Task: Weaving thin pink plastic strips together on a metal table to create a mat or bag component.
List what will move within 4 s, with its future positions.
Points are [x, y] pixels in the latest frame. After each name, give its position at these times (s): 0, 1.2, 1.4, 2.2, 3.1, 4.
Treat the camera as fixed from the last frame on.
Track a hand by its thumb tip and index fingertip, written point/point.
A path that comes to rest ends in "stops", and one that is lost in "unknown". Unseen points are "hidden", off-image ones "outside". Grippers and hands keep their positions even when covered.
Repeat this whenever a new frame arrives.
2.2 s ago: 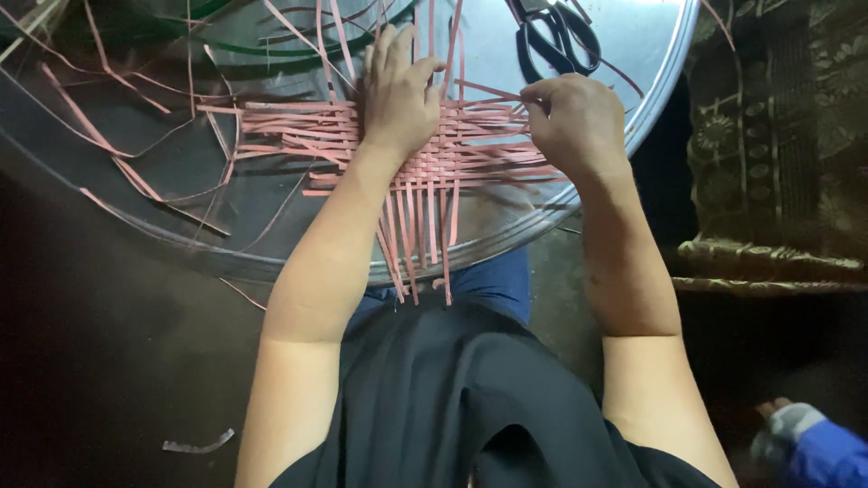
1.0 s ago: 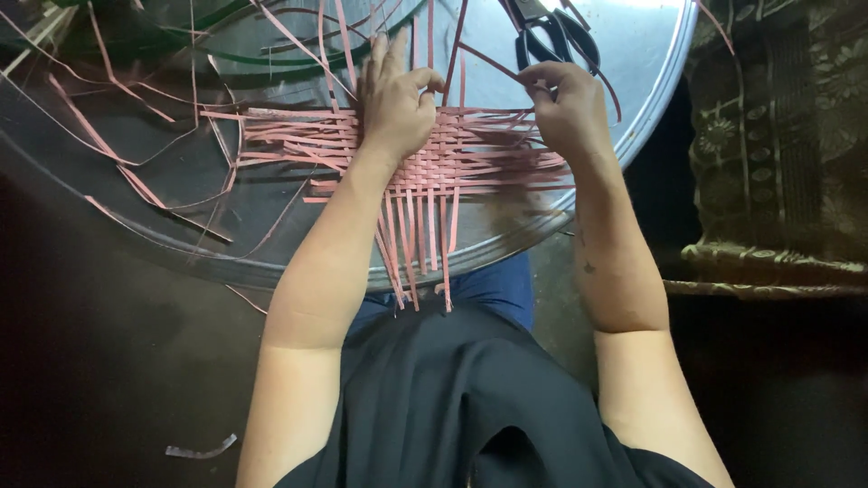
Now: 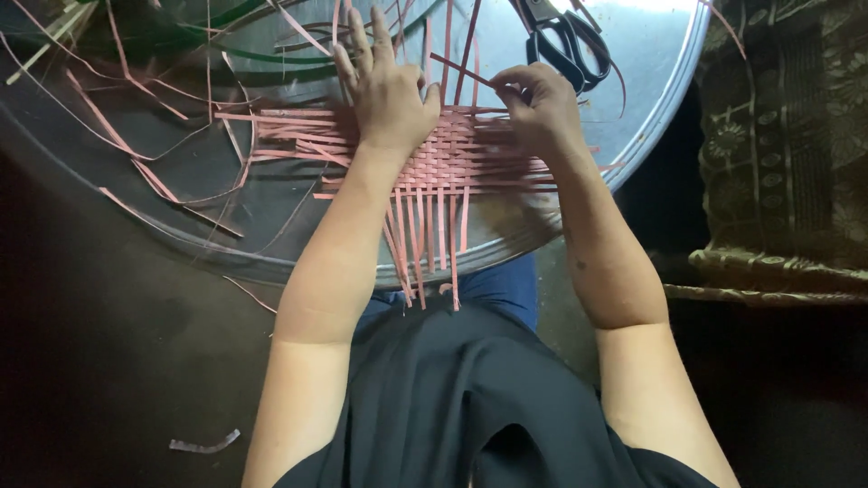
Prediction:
woven pink strip mat: [429, 150] [426, 147] [426, 147] [420, 147] [412, 141] [424, 143]
thin pink plastic strip: [517, 94] [513, 90] [513, 91] [502, 86] [492, 104] [506, 98]
left hand: [431, 84]/[420, 93] [418, 68]/[428, 52] [422, 59]/[425, 70] [398, 60]/[397, 76] [397, 66]/[397, 77] [432, 149]/[427, 120]
right hand: [498, 89]/[490, 84] [487, 85]/[480, 85] [485, 84]/[480, 86] [437, 82]/[430, 64] [434, 79]/[426, 82] [435, 78]/[435, 83]

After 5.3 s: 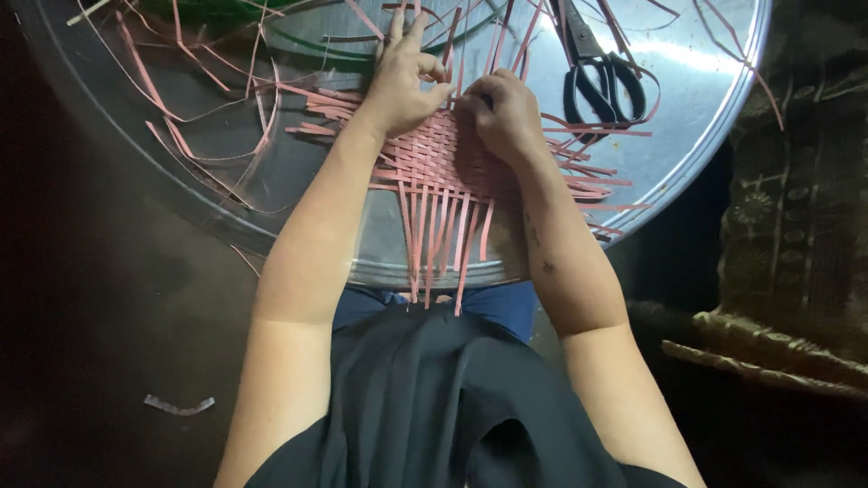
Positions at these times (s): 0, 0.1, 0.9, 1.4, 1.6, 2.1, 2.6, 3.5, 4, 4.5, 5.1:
thin pink plastic strip: [536, 122] [537, 126] [538, 129] [529, 128] [528, 128] [526, 129] [499, 117] [493, 118] [489, 113] [489, 114] [486, 100]
left hand: [453, 87]/[441, 96] [450, 91]/[438, 99] [426, 94]/[432, 102] [440, 101]/[446, 96] [444, 100]/[443, 101] [437, 97]/[439, 108] [408, 92]/[404, 104] [417, 77]/[418, 73] [420, 83]/[421, 83] [421, 85]/[428, 76] [420, 91]/[429, 96]
right hand: [462, 98]/[465, 101] [465, 97]/[468, 102] [462, 103]/[461, 107] [460, 95]/[463, 102] [459, 98]/[463, 103] [458, 96]/[461, 102] [461, 101]/[461, 87] [451, 99]/[455, 97] [455, 93]/[456, 92] [431, 90]/[434, 83] [450, 95]/[440, 90]

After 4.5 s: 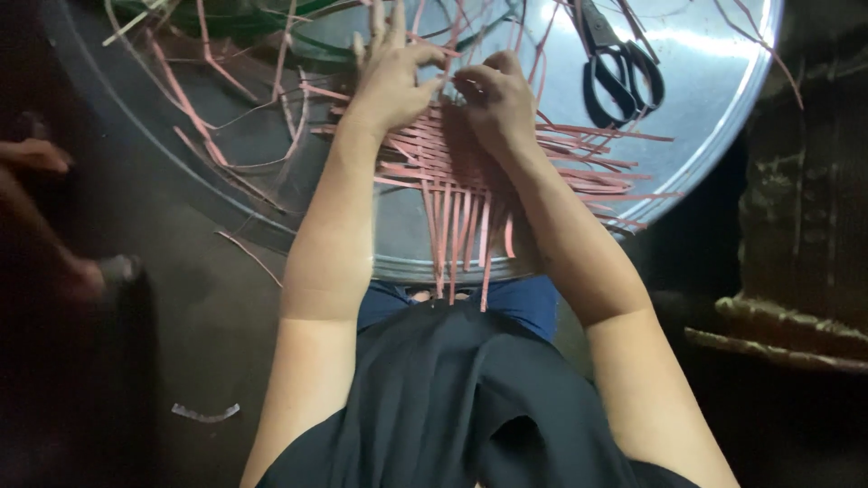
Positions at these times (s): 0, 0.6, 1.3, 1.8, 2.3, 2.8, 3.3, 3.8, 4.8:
woven pink strip mat: [456, 149] [466, 147] [462, 146] [459, 148] [462, 149] [457, 150] [461, 144] [457, 143] [477, 147]
thin pink plastic strip: [513, 104] [510, 90] [504, 94] [499, 94] [501, 96] [484, 90] [474, 91] [466, 91] [489, 89]
left hand: [444, 79]/[451, 70] [445, 85]/[453, 89] [455, 99]/[440, 95] [440, 88]/[437, 101] [447, 94]/[440, 106] [414, 80]/[406, 96] [366, 78]/[367, 90] [437, 110]/[435, 96] [468, 114]/[459, 88]
right hand: [455, 83]/[457, 76] [472, 87]/[462, 83] [468, 85]/[465, 85] [467, 85]/[463, 83] [469, 84]/[467, 80] [460, 89]/[459, 81] [458, 88]/[458, 80] [462, 91]/[453, 82] [530, 86]/[525, 76]

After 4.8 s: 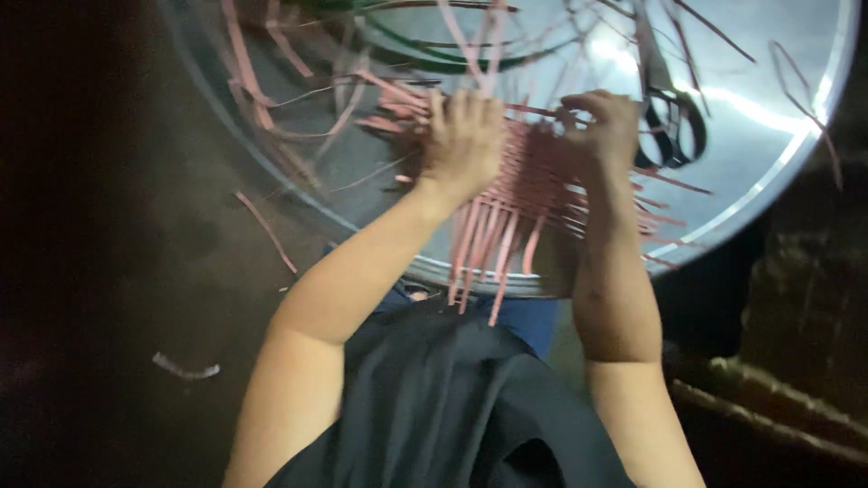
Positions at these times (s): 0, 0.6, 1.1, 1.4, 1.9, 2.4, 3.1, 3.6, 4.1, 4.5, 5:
thin pink plastic strip: [522, 108] [525, 116] [531, 115] [528, 117] [525, 125] [521, 125] [513, 117] [503, 114] [501, 114] [511, 117] [506, 108]
left hand: [497, 129]/[494, 101] [491, 134]/[506, 95] [493, 136]/[500, 102] [483, 135]/[502, 95] [468, 143]/[518, 98] [501, 137]/[498, 99] [500, 144]/[495, 111] [494, 146]/[497, 109] [489, 130]/[490, 112] [495, 131]/[493, 101] [493, 120]/[494, 87]
right hand: [563, 114]/[560, 103] [540, 117]/[528, 114] [554, 121]/[547, 114] [549, 125]/[543, 120] [534, 128]/[540, 120] [537, 128]/[539, 120] [514, 122]/[514, 108] [509, 123]/[506, 121] [502, 127]/[500, 115] [534, 120]/[539, 111] [505, 138]/[517, 96]

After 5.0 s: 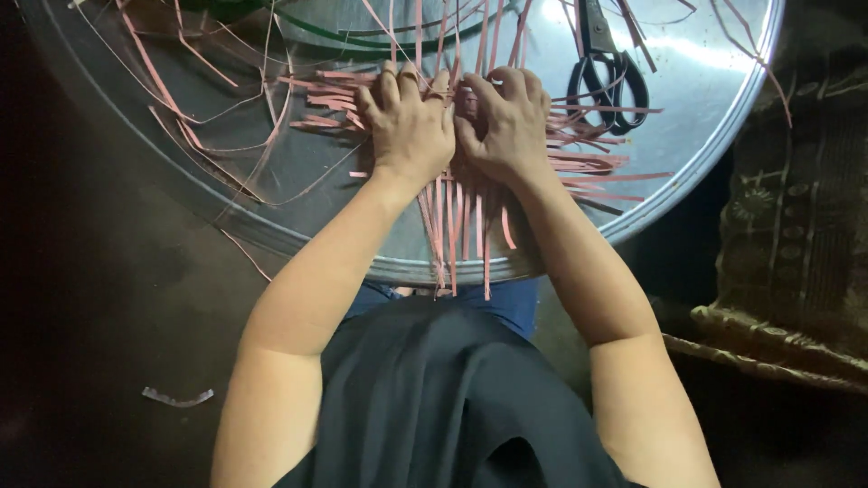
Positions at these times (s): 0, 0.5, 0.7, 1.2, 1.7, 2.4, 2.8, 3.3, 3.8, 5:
thin pink plastic strip: [460, 92] [456, 91] [456, 92] [456, 94] [457, 96] [478, 97] [479, 97] [479, 98] [479, 98] hidden
left hand: [448, 106]/[445, 72] [449, 106]/[449, 65] [449, 107]/[451, 73] [449, 105]/[443, 101] [448, 106]/[444, 100] [457, 116]/[472, 106] [494, 130]/[495, 84] [495, 128]/[496, 89] [492, 129]/[494, 92] [496, 128]/[491, 104]
right hand: [462, 123]/[468, 78] [459, 123]/[463, 81] [460, 122]/[464, 87] [460, 117]/[463, 96] [460, 123]/[462, 101] [529, 109]/[520, 102] [527, 109]/[520, 102] [529, 113]/[522, 101] [511, 128]/[522, 93] [508, 122]/[507, 110]

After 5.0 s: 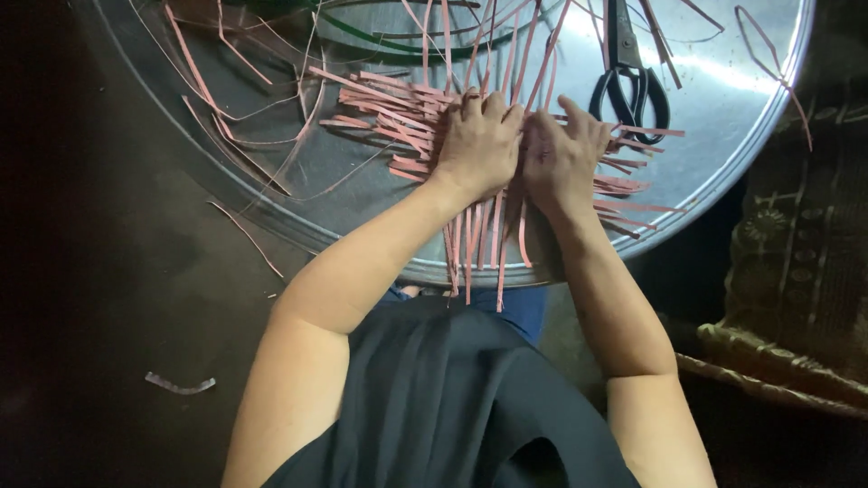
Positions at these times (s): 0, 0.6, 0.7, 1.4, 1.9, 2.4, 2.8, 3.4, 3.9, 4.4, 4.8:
thin pink plastic strip: [415, 19] [421, 30] [431, 34] [609, 116] [525, 139] [535, 126] [564, 132] [703, 126] [663, 134] [642, 140] [639, 140]
left hand: [518, 136]/[515, 112] [504, 135]/[509, 107] [503, 135]/[508, 112] [531, 126]/[533, 96] [499, 90]/[516, 95] [497, 88]/[513, 86] [504, 100]/[521, 92] [527, 157]/[538, 123] [521, 165]/[529, 129] [525, 166]/[527, 117] [526, 164]/[527, 101]
right hand: [532, 131]/[531, 119] [419, 57]/[424, 28] [432, 48]/[432, 31] [652, 176]/[656, 167] [621, 189]/[626, 183] [620, 163]/[634, 150] [522, 117]/[521, 101] [642, 94]/[632, 100] [614, 108]/[603, 107] [600, 120]/[587, 115] [601, 122]/[585, 120]

